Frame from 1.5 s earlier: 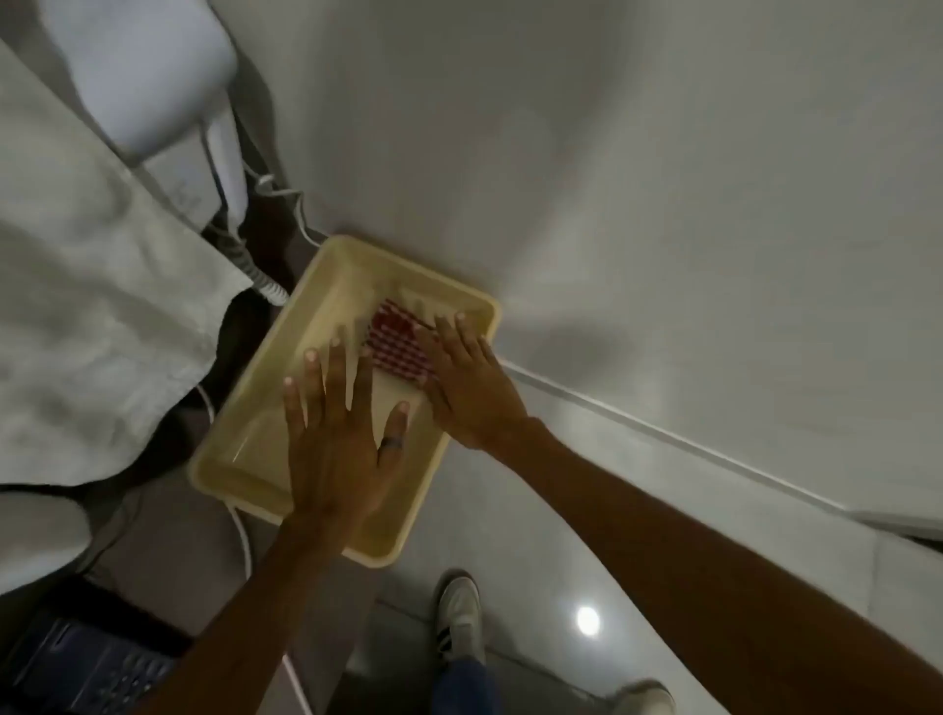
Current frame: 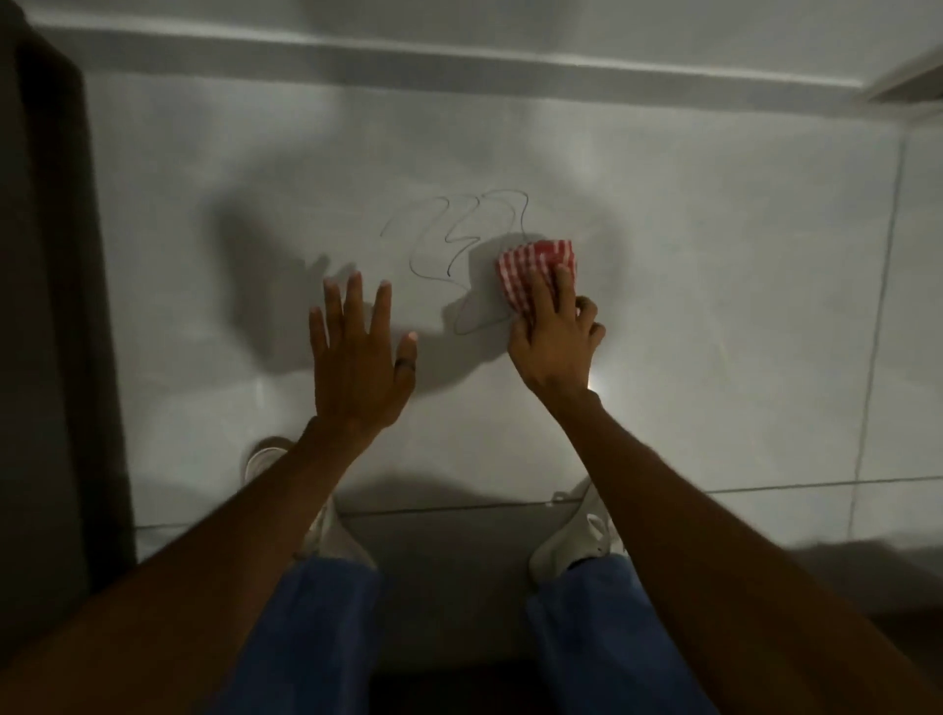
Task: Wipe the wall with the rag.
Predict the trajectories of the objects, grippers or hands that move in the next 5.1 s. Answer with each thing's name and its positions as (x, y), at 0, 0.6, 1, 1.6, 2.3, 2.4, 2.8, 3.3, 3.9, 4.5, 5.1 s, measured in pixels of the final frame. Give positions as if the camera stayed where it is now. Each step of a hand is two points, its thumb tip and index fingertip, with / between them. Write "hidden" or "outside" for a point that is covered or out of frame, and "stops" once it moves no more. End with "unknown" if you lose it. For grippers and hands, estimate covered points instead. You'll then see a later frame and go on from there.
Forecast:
red and white checkered rag: (535, 273) (510, 170) (513, 266) (482, 325) (428, 208) (445, 198) (386, 214) (438, 307) (437, 271) (434, 281) (543, 211)
left hand: (409, 333)/(379, 282) (393, 295)/(361, 252) stops
right hand: (516, 314)/(535, 272) (492, 200)/(515, 153) (504, 290)/(526, 248) (480, 355)/(470, 315) (420, 236)/(423, 184) (417, 223)/(432, 171) (385, 247)/(372, 200) (428, 340)/(424, 296) (446, 300)/(424, 263) (431, 312)/(422, 268) (529, 232)/(536, 186)

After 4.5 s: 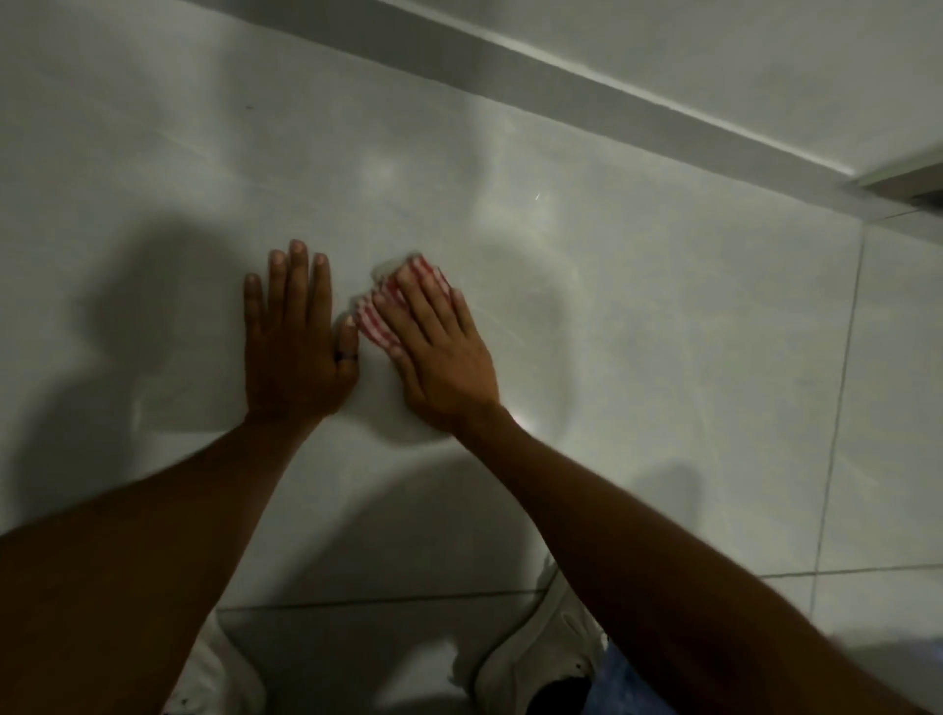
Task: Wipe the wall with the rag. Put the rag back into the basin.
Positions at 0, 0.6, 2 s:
red and white checkered rag: (404, 302) (544, 240) hidden
right hand: (394, 340)/(390, 284) (523, 262)/(536, 212) unknown

